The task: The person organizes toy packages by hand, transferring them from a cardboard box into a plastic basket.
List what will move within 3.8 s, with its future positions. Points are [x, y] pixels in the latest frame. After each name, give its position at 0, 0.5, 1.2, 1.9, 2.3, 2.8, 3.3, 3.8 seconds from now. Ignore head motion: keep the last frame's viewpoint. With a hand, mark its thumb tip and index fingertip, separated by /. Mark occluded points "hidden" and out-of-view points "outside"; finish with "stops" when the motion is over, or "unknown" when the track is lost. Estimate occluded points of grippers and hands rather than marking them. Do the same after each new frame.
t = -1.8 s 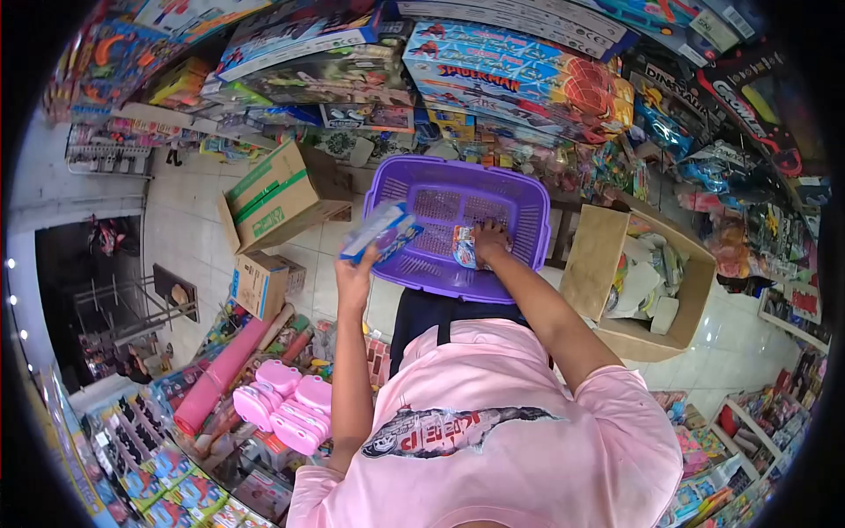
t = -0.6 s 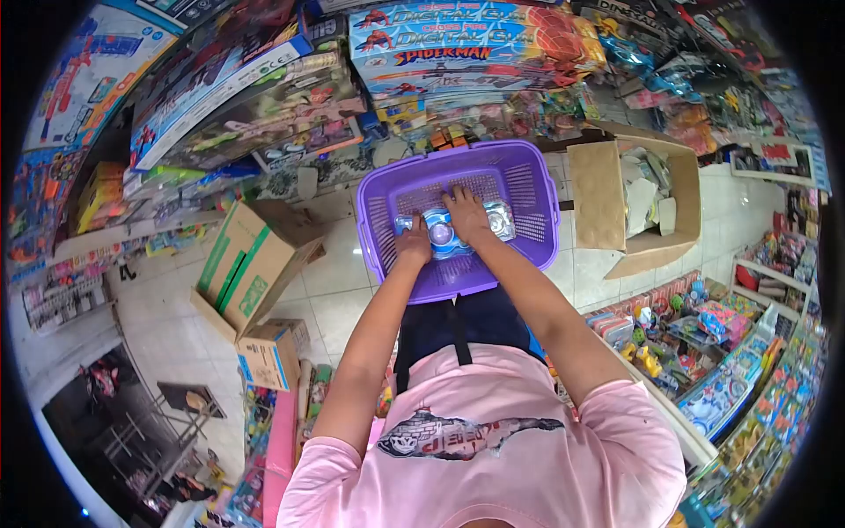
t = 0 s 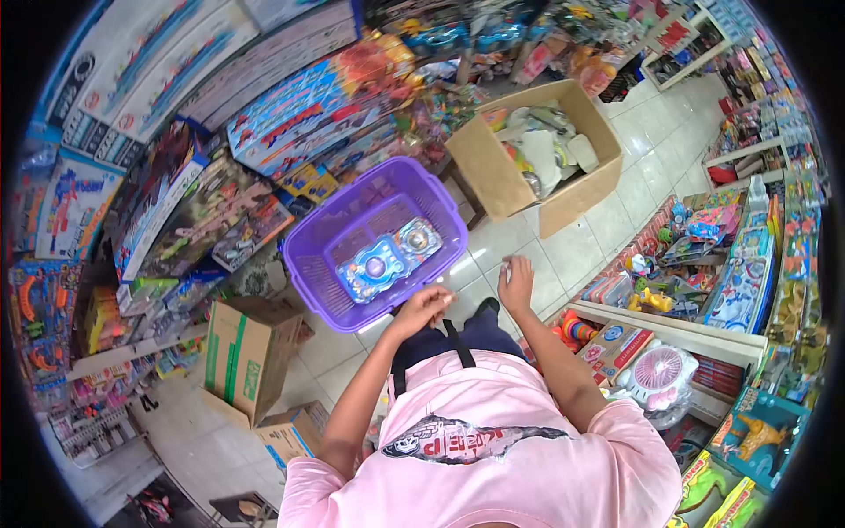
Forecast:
orange pack with silver yo-yo: hidden [516, 169] [516, 169] [527, 149] [536, 161] [545, 147] [540, 156] [529, 205]
green yo-yo pack: hidden [548, 118] [548, 118] [548, 118] [548, 118] [548, 118] [545, 118] [552, 101]
left hand: [448, 299]/[453, 301] [419, 367]/[411, 372] [537, 171]/[530, 169] [535, 150]/[536, 156] [553, 168]/[533, 163] [546, 158]/[527, 160] [555, 158]/[544, 163] [549, 207]/[535, 209]
right hand: [503, 271]/[506, 260] [556, 350]/[555, 352] [608, 195]/[605, 192] [544, 153]/[538, 154] [554, 143]/[551, 147] [561, 139]/[556, 137] [573, 122]/[567, 110] [585, 99]/[579, 102]

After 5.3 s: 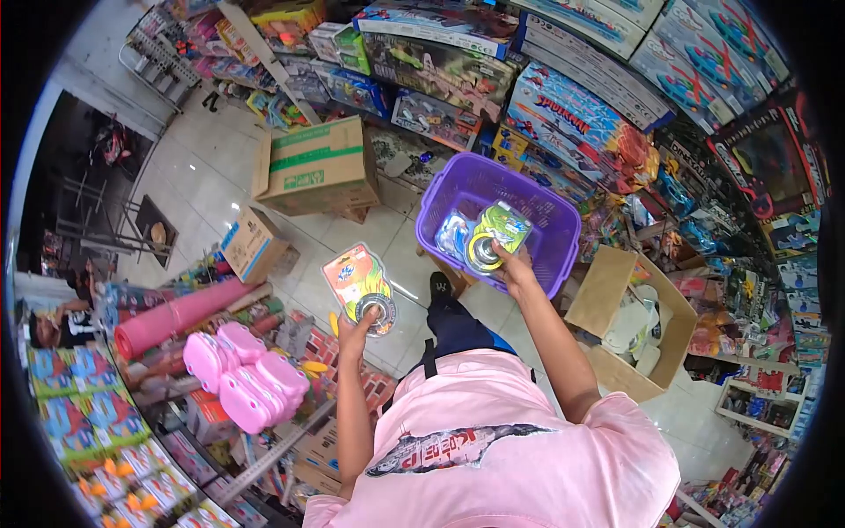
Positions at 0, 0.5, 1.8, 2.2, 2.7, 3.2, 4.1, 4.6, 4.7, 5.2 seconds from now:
orange pack with silver yo-yo: [359, 288] [375, 181] [460, 136] [499, 209] [521, 234] stops
green yo-yo pack: [496, 238] [492, 225] [482, 211] [480, 212] stops
left hand: [376, 310]/[370, 299] [381, 202]/[378, 198] [441, 144]/[452, 139] [486, 203]/[492, 198] [515, 221]/[513, 215] [496, 202]/[506, 196] [395, 215]/[396, 210] [411, 290]/[413, 281] [417, 296]/[421, 286] [451, 308]/[452, 301]
right hand: [493, 243]/[499, 234] [487, 213]/[490, 220] [465, 204]/[460, 214] [488, 211]/[493, 229] [506, 239]/[508, 258] [503, 240]/[513, 247] [336, 334]/[330, 336] [346, 388]/[347, 387] [341, 390]/[342, 390] [371, 404]/[369, 402]

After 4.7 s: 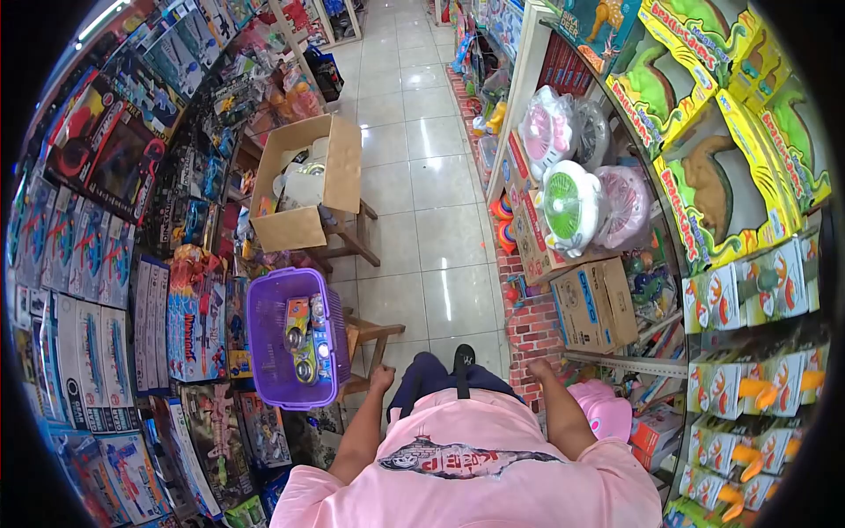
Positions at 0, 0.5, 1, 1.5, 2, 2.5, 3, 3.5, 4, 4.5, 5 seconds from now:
red pack with green yo-yo: hidden hidden hidden [281, 211] [281, 211] [279, 209] [275, 188] [262, 227] [268, 212] [307, 186] [381, 209]
red pack with blue yo-yo: hidden hidden hidden [303, 187] [303, 187] [303, 187] [300, 189] [297, 191] [293, 172] [328, 140] [421, 165]
left hand: [393, 368]/[387, 369] [389, 334]/[386, 337] [357, 265]/[358, 271] [363, 297]/[369, 301] [320, 248]/[317, 260] [272, 191]/[263, 193] [269, 180]/[267, 185] [253, 216]/[251, 220] [259, 202]/[257, 205] [294, 178]/[294, 181] [375, 198]/[372, 198]
right hand: [523, 369]/[525, 367] [519, 335]/[520, 337] [462, 216]/[467, 220] [417, 167]/[420, 170] [278, 111]/[274, 110] [278, 181]/[274, 186] [275, 166]/[274, 171] [296, 181]/[301, 183] [294, 158]/[300, 161] [339, 131]/[339, 124] [434, 148]/[424, 155]

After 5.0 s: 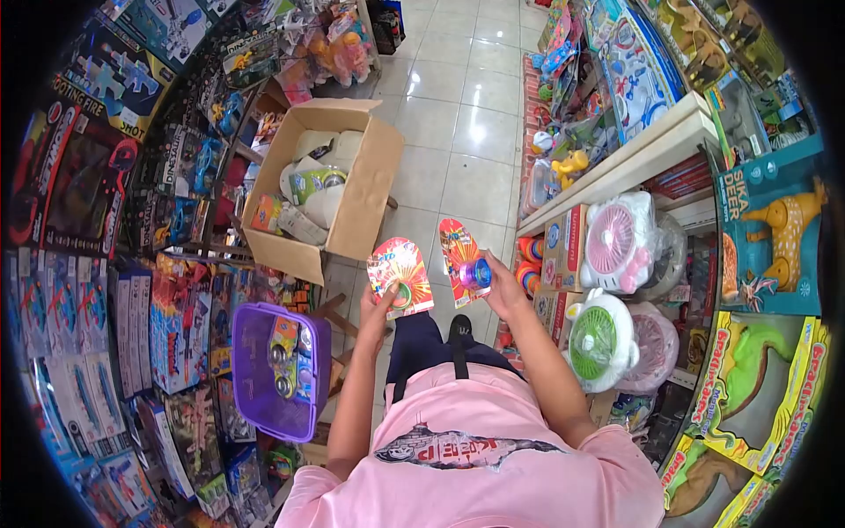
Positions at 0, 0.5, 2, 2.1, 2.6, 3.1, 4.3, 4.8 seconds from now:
red pack with green yo-yo: [400, 277] [382, 334] [266, 453] [266, 453] [252, 436] [284, 379] [301, 367] [302, 365]
red pack with blue yo-yo: [463, 263] [445, 296] [300, 391] [305, 388] [301, 394] [275, 398] [292, 398] [300, 392]
left hand: [395, 286]/[391, 275] [391, 352]/[374, 340] [259, 466]/[257, 461] [258, 466]/[257, 462] [244, 448]/[244, 445] [279, 389]/[284, 390] [277, 418]/[271, 413] [405, 453]/[409, 454]
right hand: [488, 254]/[473, 252] [460, 310]/[459, 293] [302, 399]/[298, 376] [309, 397]/[304, 373] [305, 399]/[300, 374] [264, 391]/[267, 377] [302, 365]/[294, 349] [407, 370]/[402, 358]

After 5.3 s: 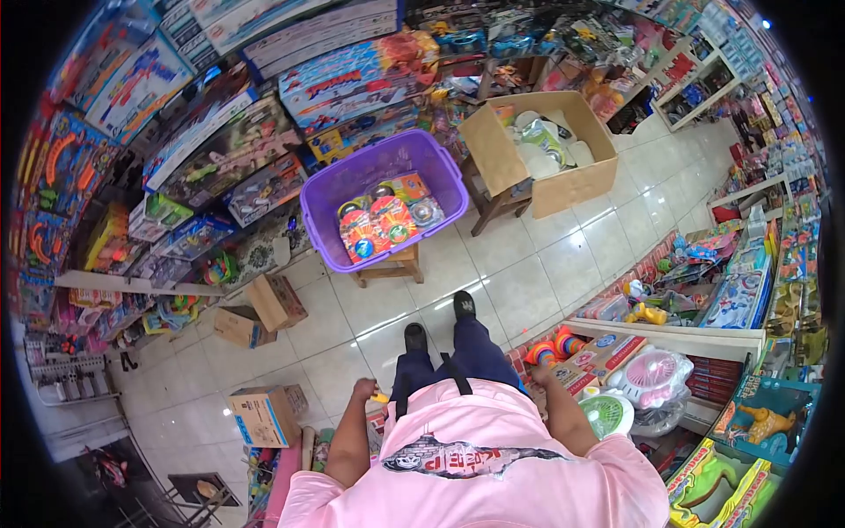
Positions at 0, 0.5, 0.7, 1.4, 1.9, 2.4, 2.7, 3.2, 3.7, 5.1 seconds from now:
red pack with purple yo-yo: [539, 161] [539, 161] [539, 161] [539, 161] [536, 165] [549, 117] [545, 116] [552, 138] [520, 146] [539, 231]
green yo-yo pack: [543, 137] [543, 137] [543, 137] [543, 137] [543, 137] [543, 137] [543, 137] [543, 137] [540, 146] [567, 177]
left hand: [377, 381]/[377, 383] [442, 308]/[437, 311] [457, 293]/[451, 295] [547, 137]/[542, 134] [539, 174]/[522, 177] [540, 127]/[536, 133] [540, 122]/[534, 125] [545, 133]/[534, 140] [529, 146]/[511, 147] [553, 232]/[529, 234]
right hand: [525, 375]/[530, 377] [561, 311]/[558, 315] [567, 337]/[566, 345] [604, 218]/[602, 219] [553, 168]/[558, 170] [565, 128]/[562, 126] [562, 118]/[555, 113] [555, 133]/[543, 133] [548, 154]/[556, 139] [586, 188]/[568, 184]

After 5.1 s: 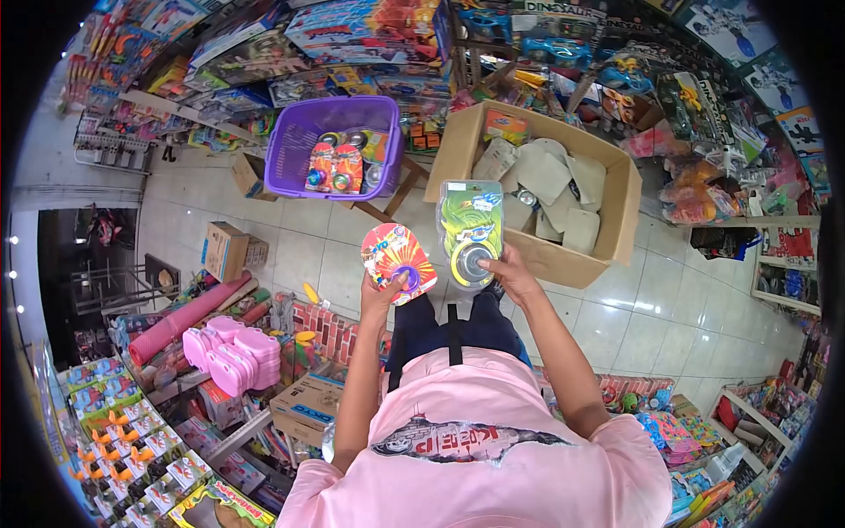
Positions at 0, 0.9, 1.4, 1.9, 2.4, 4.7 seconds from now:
red pack with purple yo-yo: [397, 263] [253, 269] [241, 226] [266, 149] [315, 158] [329, 144]
green yo-yo pack: [471, 235] [321, 225] [353, 146] [380, 169] [370, 155] [370, 155]
left hand: [405, 275]/[391, 258] [260, 275]/[257, 264] [247, 232]/[245, 225] [269, 155]/[266, 151] [312, 162]/[314, 153] [406, 244]/[405, 247]
right hand: [480, 263]/[476, 243] [307, 254]/[318, 238] [333, 158]/[354, 150] [373, 182]/[400, 169] [330, 139]/[340, 148] [396, 365]/[399, 367]

